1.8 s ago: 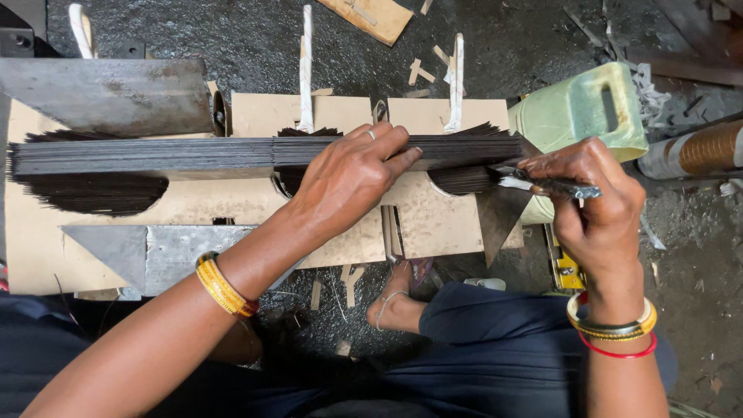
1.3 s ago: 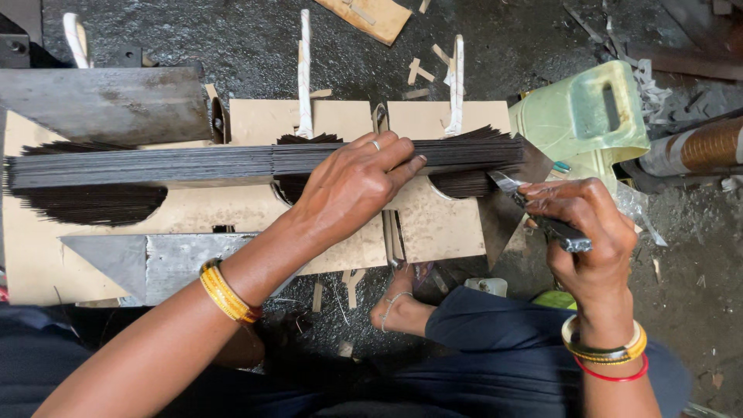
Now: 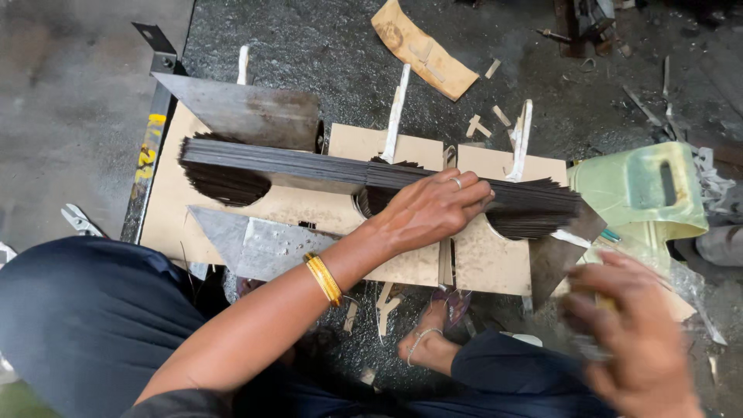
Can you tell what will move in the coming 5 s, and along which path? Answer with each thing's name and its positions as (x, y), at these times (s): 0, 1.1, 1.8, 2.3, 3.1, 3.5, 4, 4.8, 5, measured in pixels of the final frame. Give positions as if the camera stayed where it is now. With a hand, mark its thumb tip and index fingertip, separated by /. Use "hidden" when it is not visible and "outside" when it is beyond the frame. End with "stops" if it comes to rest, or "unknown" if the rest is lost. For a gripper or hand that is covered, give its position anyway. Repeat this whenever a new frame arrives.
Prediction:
short angled steel lamination sheet: (282, 250) (282, 250) (282, 250) (282, 250) (282, 250) (282, 250) (282, 250) (322, 260) (322, 261)
left hand: (476, 212)/(485, 197) (361, 205)/(386, 190) (364, 210)/(384, 191) (393, 191)/(390, 192) (415, 251)/(433, 221) (402, 214)/(408, 191) (342, 216)/(360, 189) (282, 291)/(308, 222) (282, 291)/(309, 220)
right hand: (580, 308)/(563, 286) (556, 215)/(565, 216) (550, 220)/(567, 221) (567, 214)/(577, 218) (566, 208)/(577, 214) (566, 203)/(581, 210) (582, 216)/(607, 216) (383, 265)/(364, 238) (383, 274)/(361, 234)

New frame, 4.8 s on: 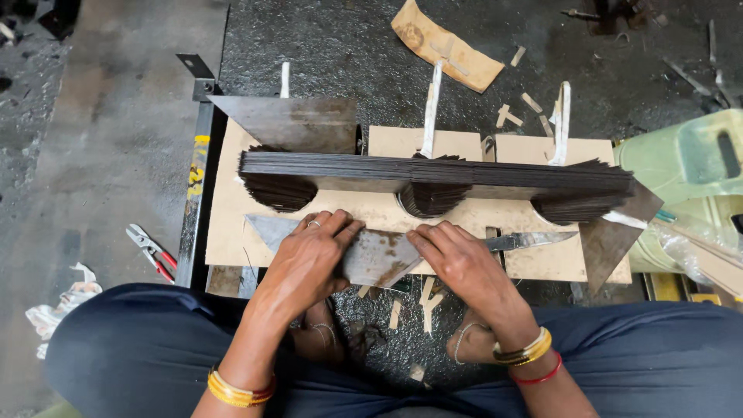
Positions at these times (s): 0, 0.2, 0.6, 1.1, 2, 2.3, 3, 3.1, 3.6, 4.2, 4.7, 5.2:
short angled steel lamination sheet: (374, 257) (374, 258) (412, 251) (647, 110) (522, 167) (523, 172) (532, 185) (530, 186) (518, 188) (509, 193) hidden hidden
left hand: (339, 289)/(358, 220) (339, 289)/(359, 218) (365, 255)/(400, 212) (521, 252)/(505, 176) (503, 250)/(501, 191) (500, 248)/(499, 193) (479, 183)/(500, 156) (482, 183)/(508, 155) (482, 189)/(500, 167) (471, 201)/(486, 173) (484, 199)/(496, 176) (482, 207)/(490, 188)
right hand: (433, 258)/(413, 233) (434, 267)/(409, 229) (455, 261)/(442, 222) (667, 158)/(678, 140) (608, 173)/(605, 164) (607, 177)/(602, 166) (617, 193)/(592, 169) (615, 193)/(591, 169) (594, 199)/(567, 172) (580, 198)/(561, 181) (578, 205)/(556, 183) (568, 212)/(551, 190)

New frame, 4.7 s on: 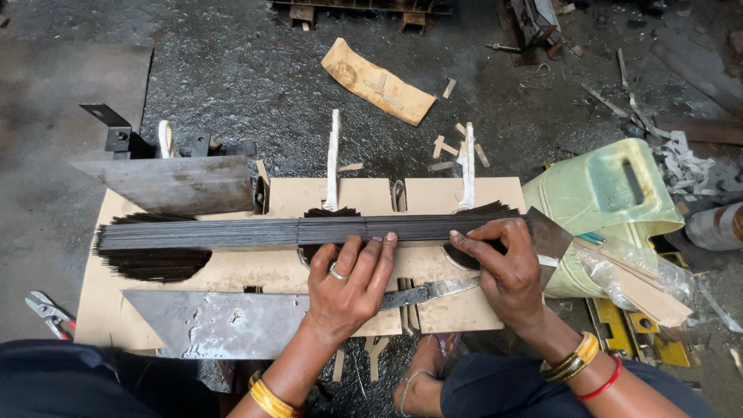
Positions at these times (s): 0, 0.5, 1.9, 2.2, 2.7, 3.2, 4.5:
steel knife with dark taped handle: (424, 293) (424, 293) (424, 293) (424, 293) (424, 293) (424, 293) (443, 266)
long trapezoid steel lamination sheet: (228, 322) (228, 322) (237, 325) (239, 326) (240, 329) (235, 334) (192, 255)
left hand: (381, 257)/(389, 233) (385, 262)/(391, 242) (219, 377)/(225, 278) (229, 367)/(232, 285) (228, 362)/(236, 284) (214, 340)/(233, 299) (160, 268)/(147, 243)
right hand: (483, 253)/(455, 233) (476, 259)/(453, 239) (340, 324)/(326, 295) (342, 322)/(319, 298) (348, 325)/(315, 300) (352, 330)/(327, 297) (427, 278)/(427, 259)

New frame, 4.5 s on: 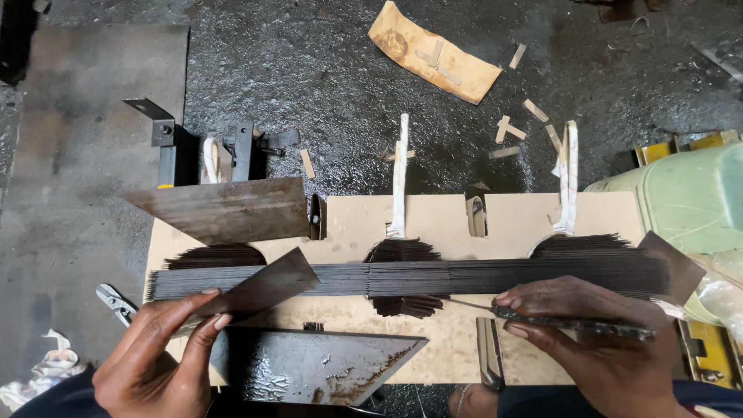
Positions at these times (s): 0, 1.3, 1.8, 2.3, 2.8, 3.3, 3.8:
steel knife with dark taped handle: (546, 319) (460, 353) (460, 348) (484, 344) (495, 323) (302, 347) (281, 338)
long trapezoid steel lamination sheet: (250, 293) (334, 313) (331, 310) (289, 292) (275, 318) (254, 311) (235, 313)
left hand: (218, 313)/(202, 289) (270, 323)/(277, 295) (294, 331)/(307, 287) (293, 305)/(319, 267) (249, 292)/(266, 263) (160, 315)/(156, 298) (138, 299)/(135, 287)
right hand: (522, 329)/(522, 306) (485, 389)/(474, 369) (482, 390)/(469, 367) (498, 359)/(481, 341) (500, 316)/(501, 306) (302, 343)/(293, 329) (285, 338)/(279, 323)

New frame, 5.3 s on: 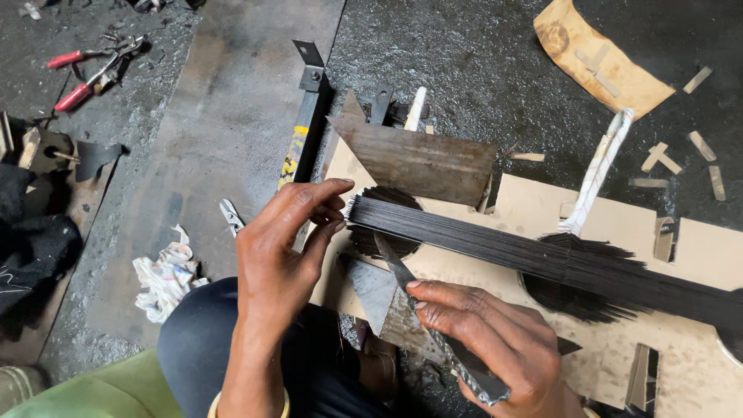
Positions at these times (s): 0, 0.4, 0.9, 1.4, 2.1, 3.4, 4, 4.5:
steel knife with dark taped handle: (435, 319) (431, 319) (457, 294) (691, 392) (602, 373) stops
long trapezoid steel lamination sheet: hidden hidden hidden hidden (467, 248) (469, 264) stops
left hand: (338, 227)/(345, 183) (337, 229)/(344, 176) (335, 224)/(335, 161) (330, 219)/(321, 190) (353, 205)/(334, 221) (362, 218)/(335, 226) (360, 217)/(339, 233) (360, 219)/(338, 231)
right hand: (438, 320)/(432, 312) (444, 325)/(433, 312) (451, 292)/(449, 286) outside/(572, 404) (642, 364)/(675, 339) (660, 314)/(657, 317) (654, 315)/(648, 313) (656, 325)/(643, 310)

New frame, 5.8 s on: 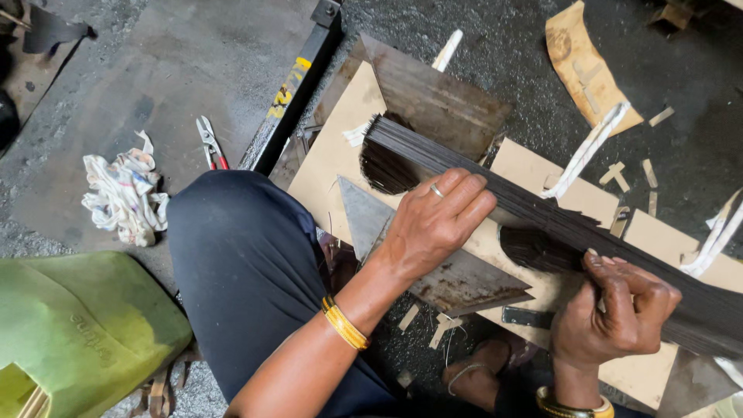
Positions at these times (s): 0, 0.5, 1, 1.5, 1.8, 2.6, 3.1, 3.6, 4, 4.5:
steel knife with dark taped handle: (534, 318) (534, 318) (534, 318) (534, 318) (534, 318) (566, 327) (593, 347) (450, 222) (424, 188) (439, 174)
long trapezoid steel lamination sheet: (497, 212) (496, 221) (491, 215) (491, 216) (489, 214) (461, 199) (460, 203) hidden hidden hidden
left hand: (476, 212)/(482, 199) (472, 218)/(477, 208) (470, 202)/(479, 191) (464, 204)/(472, 195) (466, 198)/(474, 190) (365, 153)/(348, 140) (362, 155)/(348, 149) (361, 160)/(350, 143) (362, 159)/(350, 144) (359, 144)/(351, 143)
right hand: (594, 274)/(588, 265) (594, 266)/(586, 261) (592, 261)/(589, 257) (587, 260)/(585, 258) (583, 262)/(584, 262) (542, 337)/(546, 309) (579, 349)/(579, 321) (438, 210)/(452, 208) (414, 173)/(421, 163) (427, 188)/(431, 167)

